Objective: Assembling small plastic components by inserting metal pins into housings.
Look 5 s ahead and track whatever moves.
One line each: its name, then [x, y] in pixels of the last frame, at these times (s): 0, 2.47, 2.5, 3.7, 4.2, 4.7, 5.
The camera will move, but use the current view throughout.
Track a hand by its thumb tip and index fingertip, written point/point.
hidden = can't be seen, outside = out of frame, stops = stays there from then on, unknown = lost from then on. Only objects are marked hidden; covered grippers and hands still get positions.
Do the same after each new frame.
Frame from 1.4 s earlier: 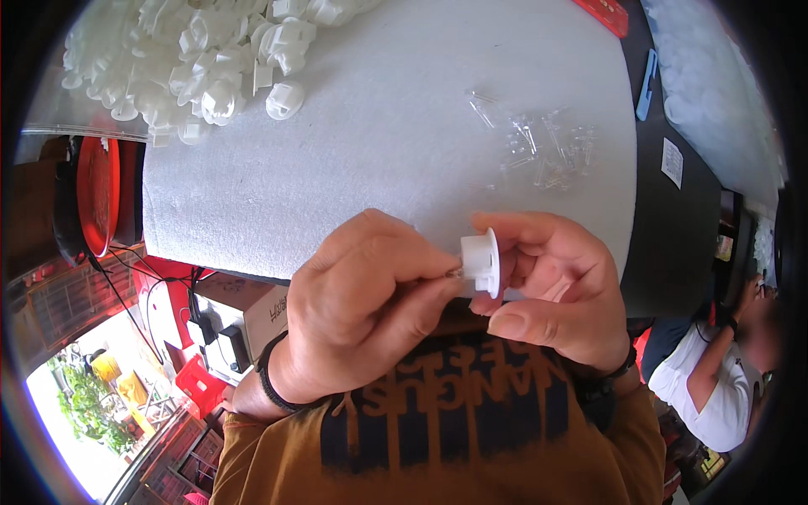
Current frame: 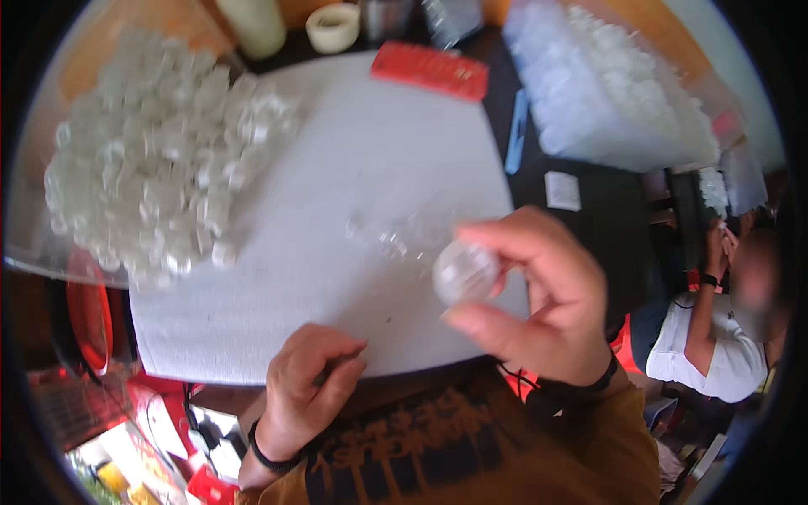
white plastic housing: hidden [226, 284] [228, 294] [325, 350] [325, 352] [313, 350] [315, 347]
two-legged metal pin: hidden [250, 365] [251, 365] [307, 356] [291, 363] [304, 361] [301, 359]
left hand: [357, 360]/[354, 345] [246, 371]/[241, 362] [245, 371]/[239, 364] [289, 363]/[291, 345] [279, 371]/[284, 352] [293, 373]/[293, 357] [297, 374]/[291, 356]
right hand: [466, 313]/[468, 228] [236, 290]/[233, 269] [236, 303]/[232, 279] [342, 358]/[321, 314] [336, 361]/[328, 314] [328, 371]/[316, 321] [339, 347]/[321, 326]

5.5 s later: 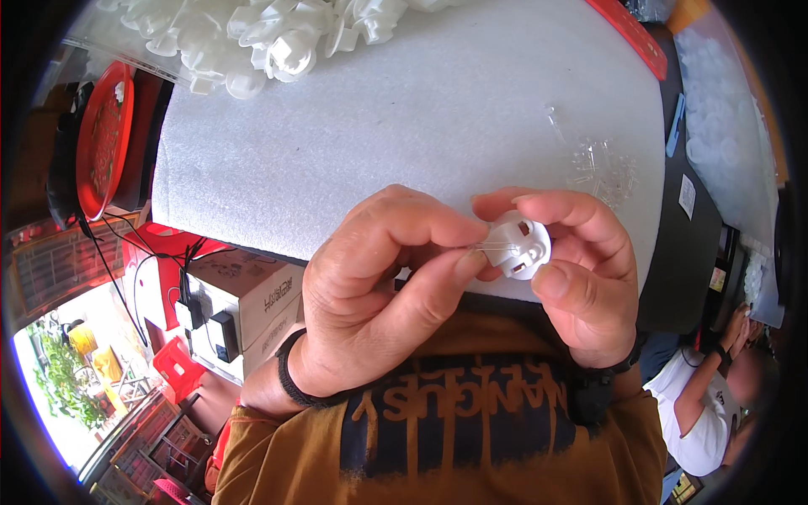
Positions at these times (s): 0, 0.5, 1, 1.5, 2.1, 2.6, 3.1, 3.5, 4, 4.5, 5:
white plastic housing: [518, 245] [515, 245] [518, 235] [509, 239] [502, 265] [533, 258] hidden hidden hidden hidden hidden
white plastic housing: hidden hidden hidden hidden hidden hidden hidden hidden hidden [462, 42] [635, 268]
two-legged metal pin: [490, 246] [485, 258] [493, 253] [475, 253] [481, 266] [496, 248] hidden hidden hidden hidden hidden
left hand: [467, 270]/[470, 240] [457, 272]/[462, 251] [457, 272]/[464, 254] [451, 274]/[450, 249] [459, 272]/[471, 256] [474, 262]/[477, 238] [452, 257]/[462, 242] [464, 252]/[470, 237] [472, 264]/[480, 245] [469, 272]/[481, 259] [497, 252]/[506, 234]
right hand: [561, 276]/[522, 192] [551, 286]/[529, 197] [530, 283]/[521, 235] [522, 288]/[519, 214] [511, 307]/[502, 241] [526, 296]/[535, 228] unknown

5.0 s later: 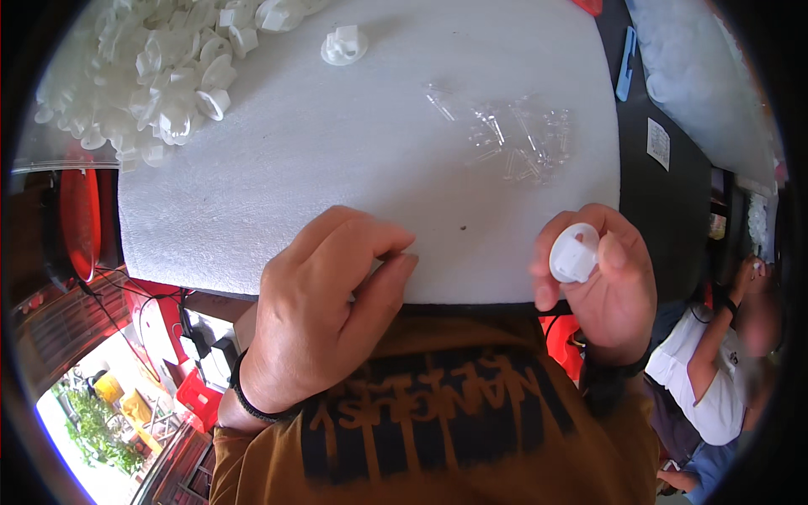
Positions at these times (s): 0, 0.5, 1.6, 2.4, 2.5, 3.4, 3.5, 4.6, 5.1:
white plastic housing: [574, 254] [586, 258] [560, 242] [443, 263] [439, 266] [462, 265] [465, 263] [451, 278] [455, 279]
two-legged metal pin: [438, 102] hidden [481, 232] [407, 290] [409, 288] [433, 286] [435, 286] [436, 294] [430, 290]
left hand: [395, 261]/[396, 242] [414, 149]/[432, 109] [457, 245]/[459, 221] [368, 290]/[382, 264] [374, 289]/[387, 264] [394, 296]/[402, 273] [400, 299]/[403, 274] [426, 302]/[412, 286] [420, 299]/[416, 281]
right hand: [613, 239]/[567, 252] [605, 262]/[577, 238] [598, 232]/[544, 185] [481, 270]/[436, 208] [472, 278]/[433, 212] [471, 311]/[483, 225] [477, 310]/[490, 232] [460, 327]/[449, 285] [463, 321]/[458, 265]

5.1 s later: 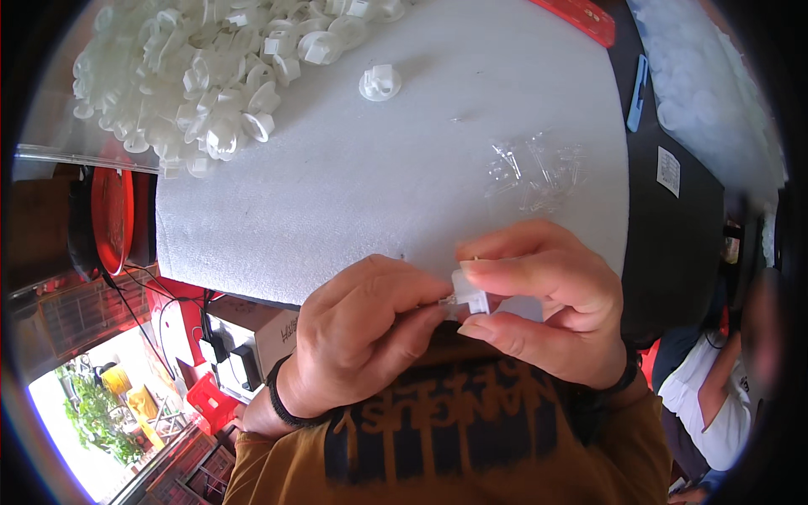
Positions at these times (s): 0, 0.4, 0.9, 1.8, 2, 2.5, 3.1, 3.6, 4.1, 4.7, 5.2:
white plastic housing: [471, 290] [460, 293] [715, 156] hidden hidden hidden hidden hidden hidden hidden hidden
white plastic housing: [380, 82] [380, 82] [380, 82] [380, 82] [380, 82] [380, 82] [393, 98] [602, 263] [597, 257] [582, 259] [580, 260]
left hand: [440, 309]/[437, 291] [426, 299]/[437, 281] [423, 288]/[433, 257] [428, 284]/[439, 265] [426, 293]/[438, 274] [431, 310]/[441, 294] [435, 301]/[445, 283] [453, 275]/[468, 234] [441, 276]/[464, 228] [457, 221]/[461, 194] [425, 227]/[442, 197]
right hand: [476, 330]/[474, 277] [464, 326]/[451, 278] [716, 197]/[719, 121] [265, 479]/[243, 446] [259, 477]/[247, 450] [252, 340]/[233, 287] [410, 102]/[405, 78] [594, 290]/[594, 232] [593, 279]/[584, 235] [597, 272]/[568, 227] [595, 273]/[563, 222]

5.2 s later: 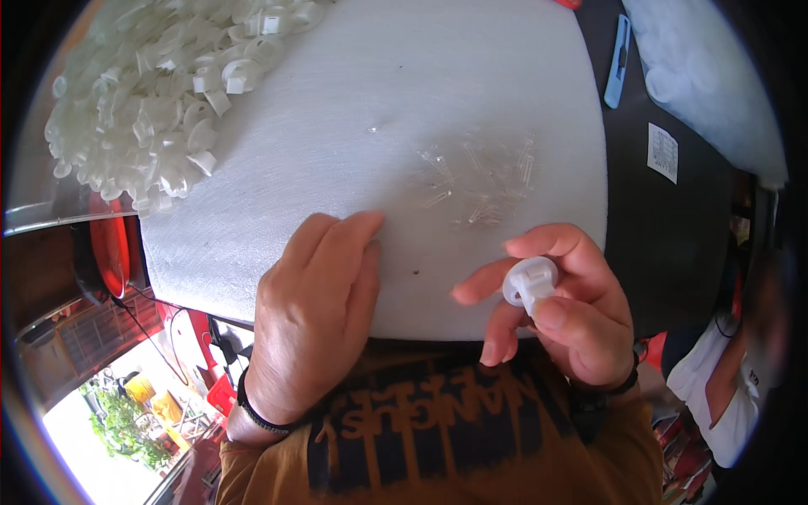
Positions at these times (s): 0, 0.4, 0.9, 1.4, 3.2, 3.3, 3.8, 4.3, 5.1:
white plastic housing: [530, 283] [522, 273] [518, 290] [416, 334] [375, 334] [378, 334] [378, 332] [380, 333] [380, 312]
two-legged metal pin: hidden [363, 247] [347, 288] [368, 346] [362, 332] [362, 335] [365, 342] [364, 344] [365, 331]
left hand: [356, 251]/[369, 219] [351, 258]/[361, 234] [339, 292]/[325, 273] [345, 349]/[336, 331] [349, 337]/[335, 331] [345, 343]/[336, 336] [349, 347]/[334, 343] [347, 345]/[333, 347] [345, 336]/[338, 345]
right hand: [545, 300]/[510, 237] [553, 287]/[505, 220] [547, 312]/[508, 232] [445, 369]/[410, 278] [407, 365]/[372, 292] [409, 370]/[377, 303] [406, 373]/[382, 314] [408, 370]/[383, 317] [406, 343]/[384, 314]

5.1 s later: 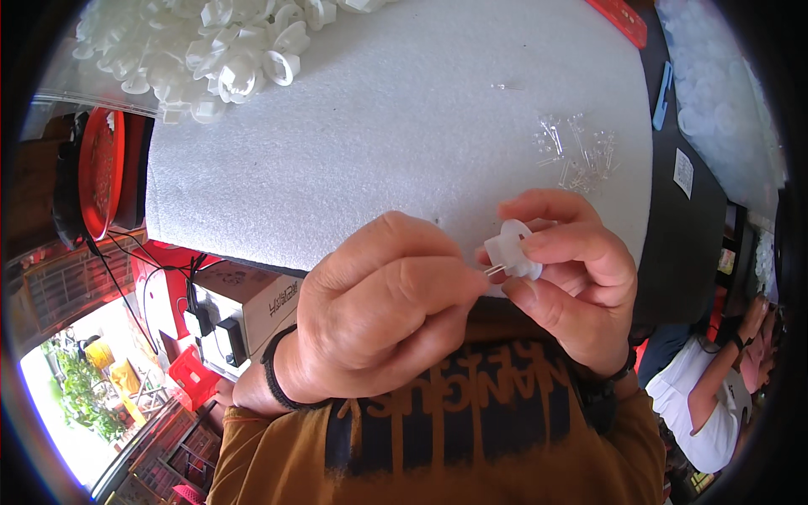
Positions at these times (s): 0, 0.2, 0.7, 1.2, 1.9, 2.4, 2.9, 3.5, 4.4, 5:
white plastic housing: [513, 250] [508, 250] [513, 252] [515, 264] [537, 296] [590, 280] hidden hidden hidden hidden
left hand: [449, 282]/[474, 281] [449, 280]/[468, 273] [456, 283]/[473, 274] [472, 289]/[480, 268] [490, 295]/[502, 284] [513, 271]/[517, 263] [387, 240]/[397, 214] [276, 194]/[275, 181] [317, 230]/[317, 210] [414, 206]/[422, 184]
right hand: [521, 289]/[525, 250] [521, 291]/[517, 247] [520, 301]/[525, 260] [520, 311]/[523, 266] [534, 329]/[549, 277] [581, 306]/[595, 242] unknown

